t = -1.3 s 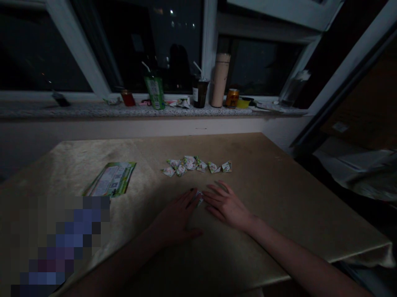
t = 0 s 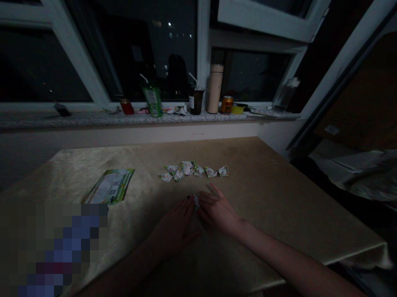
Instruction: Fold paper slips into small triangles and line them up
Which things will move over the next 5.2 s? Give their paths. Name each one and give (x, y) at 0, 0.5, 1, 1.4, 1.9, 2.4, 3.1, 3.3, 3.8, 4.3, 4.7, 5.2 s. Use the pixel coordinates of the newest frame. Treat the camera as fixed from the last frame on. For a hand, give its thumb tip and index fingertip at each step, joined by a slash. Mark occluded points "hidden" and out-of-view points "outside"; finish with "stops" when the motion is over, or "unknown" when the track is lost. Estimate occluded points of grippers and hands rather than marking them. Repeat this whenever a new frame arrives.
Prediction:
left hand: (199, 232)/(198, 204) (198, 233)/(196, 206) (191, 233)/(197, 205) (187, 227)/(192, 201) (186, 231)/(189, 203) (190, 237)/(191, 205) (186, 238)/(187, 207) (185, 239)/(186, 208) (192, 245)/(194, 208) (193, 251)/(195, 207) (193, 252)/(195, 207) (194, 242)/(196, 206)
right hand: (199, 210)/(193, 203) (199, 214)/(192, 204) (199, 215)/(192, 205) (197, 213)/(190, 203) (198, 212)/(191, 206) (196, 214)/(189, 204) (195, 219)/(188, 206) (193, 218)/(187, 207) (194, 219)/(188, 207) (202, 216)/(194, 202) (204, 213)/(196, 203) (203, 211)/(197, 207)

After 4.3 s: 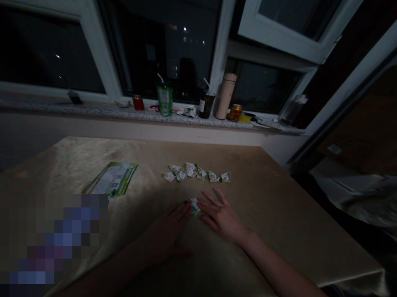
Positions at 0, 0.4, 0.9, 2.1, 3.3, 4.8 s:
left hand: (189, 255)/(195, 210) (190, 256)/(196, 210) (191, 246)/(196, 209) (188, 213)/(192, 200) (186, 209)/(194, 202) (187, 213)/(193, 207)
right hand: (202, 219)/(195, 205) (204, 216)/(197, 206) (203, 215)/(198, 210) (198, 213)/(195, 197) (198, 218)/(194, 207) (199, 216)/(193, 207)

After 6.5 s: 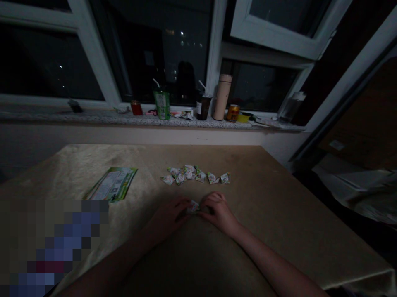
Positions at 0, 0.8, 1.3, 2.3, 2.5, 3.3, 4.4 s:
left hand: (187, 215)/(193, 207) (188, 212)/(190, 211) (188, 208)/(188, 209) (195, 229)/(197, 216) (198, 235)/(199, 218) (200, 239)/(198, 217) (200, 240)/(201, 212)
right hand: (198, 214)/(201, 211) (197, 211)/(202, 208) (196, 206)/(201, 208) (195, 203)/(200, 208) stops

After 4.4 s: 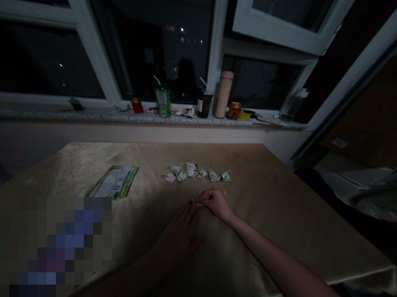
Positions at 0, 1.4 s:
right hand: (198, 199)/(199, 202) (204, 214)/(197, 206)

